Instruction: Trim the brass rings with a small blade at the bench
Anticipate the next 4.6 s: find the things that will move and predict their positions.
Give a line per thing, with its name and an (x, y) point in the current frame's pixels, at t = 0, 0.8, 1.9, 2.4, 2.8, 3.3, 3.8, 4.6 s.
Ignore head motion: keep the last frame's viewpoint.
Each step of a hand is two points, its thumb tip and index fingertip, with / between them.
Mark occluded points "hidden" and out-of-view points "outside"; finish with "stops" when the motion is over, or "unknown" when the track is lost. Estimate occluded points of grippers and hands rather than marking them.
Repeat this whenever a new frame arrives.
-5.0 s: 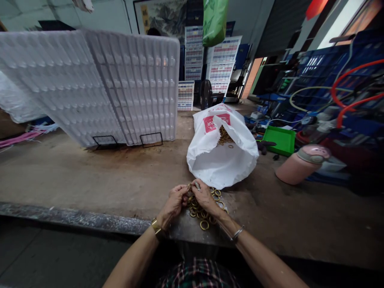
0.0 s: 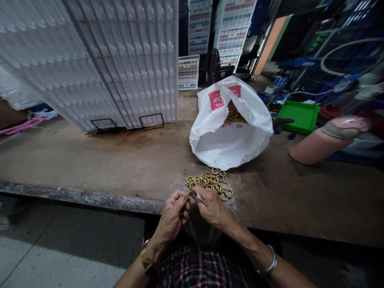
small blade with white-wrapped handle: (197, 197) (220, 190) (209, 202) (206, 200) (207, 196) (199, 203) (203, 199) (215, 167)
brass ring: (190, 195) (182, 196) hidden hidden hidden hidden hidden hidden
left hand: (185, 195)/(185, 202) (179, 196)/(179, 204) (197, 198)/(197, 205) (198, 201)/(198, 209) (195, 201)/(196, 208) (191, 200)/(192, 208) (194, 209)/(194, 217) (186, 199)/(189, 203)
right hand: (196, 196)/(192, 199) (219, 193)/(213, 192) (203, 199)/(202, 201) (198, 196)/(199, 202) (200, 194)/(197, 198) (203, 208)/(195, 207) (210, 205)/(203, 202) (214, 169)/(216, 168)

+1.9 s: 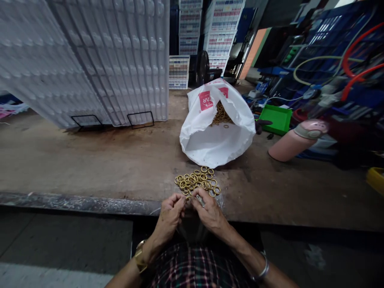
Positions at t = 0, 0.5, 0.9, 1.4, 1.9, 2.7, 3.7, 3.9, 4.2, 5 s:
small blade with white-wrapped handle: (199, 199) (196, 198) (197, 193) (189, 201) (193, 197) (204, 165) (192, 184) (190, 188) (189, 188) (184, 195)
left hand: (186, 197)/(187, 204) (187, 199)/(188, 207) (185, 199)/(186, 206) (181, 199)/(181, 206) (184, 207)/(184, 215) (176, 198)/(179, 201) (179, 189)/(180, 194) (183, 194)/(184, 194) (180, 192)/(182, 199) (178, 191)/(178, 200)
right hand: (192, 197)/(191, 199) (188, 194)/(188, 200) (190, 193)/(187, 197) (192, 206)/(185, 206) (199, 202)/(192, 200) (203, 168)/(205, 166) (183, 185)/(184, 188) (182, 185)/(185, 193) (181, 186)/(184, 195) (189, 196)/(184, 195)

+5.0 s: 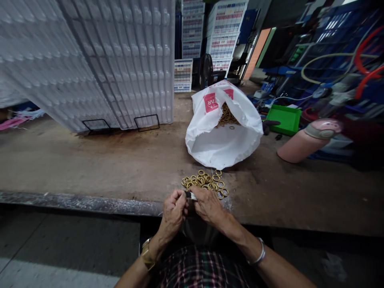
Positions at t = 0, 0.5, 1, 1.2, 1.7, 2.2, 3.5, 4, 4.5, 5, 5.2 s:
small blade with white-wrapped handle: (191, 196) (192, 195) (226, 170) (223, 169) (219, 175) (196, 192) (196, 189) (196, 190) (190, 198) (189, 197) (195, 181)
brass ring: hidden hidden hidden hidden hidden (190, 193) (186, 193) (186, 195) (182, 195) (182, 196) (188, 201)
left hand: (187, 192)/(186, 201) (189, 198)/(188, 206) (187, 194)/(188, 199) (186, 195)/(189, 197) (188, 189)/(189, 196) (187, 189)/(188, 197) (185, 193)/(186, 199) (185, 194)/(186, 200) (183, 193)/(185, 199) (182, 194)/(183, 202) (187, 201)/(188, 209)
right hand: (197, 198)/(191, 197) (202, 197)/(195, 194) (223, 171)/(227, 170) (222, 172)/(224, 171) (220, 179)/(217, 177) (196, 193)/(192, 192) (188, 189)/(189, 195) (187, 188)/(187, 195) (194, 200)/(189, 201) (195, 199)/(189, 196) (201, 185)/(196, 184)

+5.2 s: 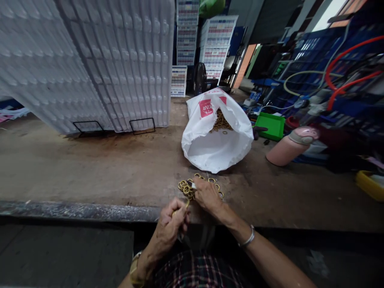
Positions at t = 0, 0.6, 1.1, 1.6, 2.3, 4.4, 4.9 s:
small blade with white-wrapped handle: (192, 185) (199, 172) (200, 176) (194, 175) (196, 179) (240, 187) (233, 189)
handful of brass rings: hidden (175, 214) (175, 205) (174, 194) (178, 192) hidden hidden
brass ring: hidden hidden (192, 181) (185, 186) (187, 183) hidden hidden
left hand: (186, 204)/(186, 212) (179, 198)/(179, 203) (177, 192)/(180, 193) (185, 186)/(184, 183) (188, 186)/(188, 188) (188, 218)/(191, 229) unknown
right hand: (198, 189)/(193, 188) (198, 174)/(199, 171) (193, 178)/(193, 179) (187, 185)/(187, 186) (189, 181)/(193, 188) (236, 184)/(230, 183) (228, 187)/(225, 185)

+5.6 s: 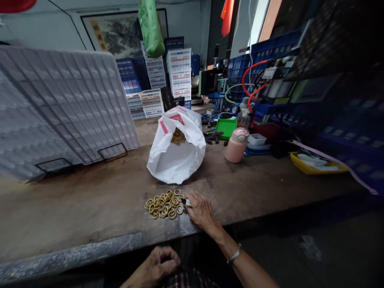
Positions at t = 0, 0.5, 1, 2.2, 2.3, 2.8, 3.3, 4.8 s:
small blade with white-wrapped handle: (187, 202) (191, 201) (183, 207) (176, 218) (176, 218) (176, 215) (183, 196) (175, 206)
brass ring: (180, 210) (183, 204) (172, 211) (168, 216) (168, 215) (165, 214) (163, 219) hidden
left hand: (180, 259)/(180, 266) (175, 210)/(176, 210) (174, 211)/(177, 214) (169, 213)/(170, 221) (169, 214)/(170, 222) (169, 216)/(171, 224) (166, 217)/(169, 218) (165, 214)/(167, 222)
right hand: (188, 205)/(185, 199) (186, 200)/(186, 201) (175, 205)/(176, 213) (180, 221)/(173, 221) (180, 221)/(173, 220) (184, 215)/(178, 212) (181, 199)/(183, 196) (167, 209)/(168, 215)

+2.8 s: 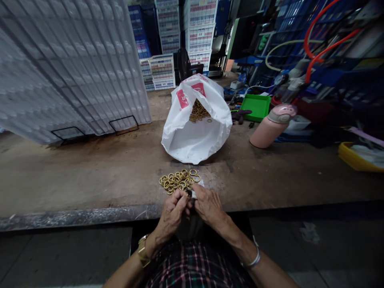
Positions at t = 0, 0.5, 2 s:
small blade with white-wrapped handle: (192, 194) (199, 177) (194, 187)
right hand: (201, 196)/(194, 192) (198, 180)/(199, 177) (185, 189)/(185, 195)

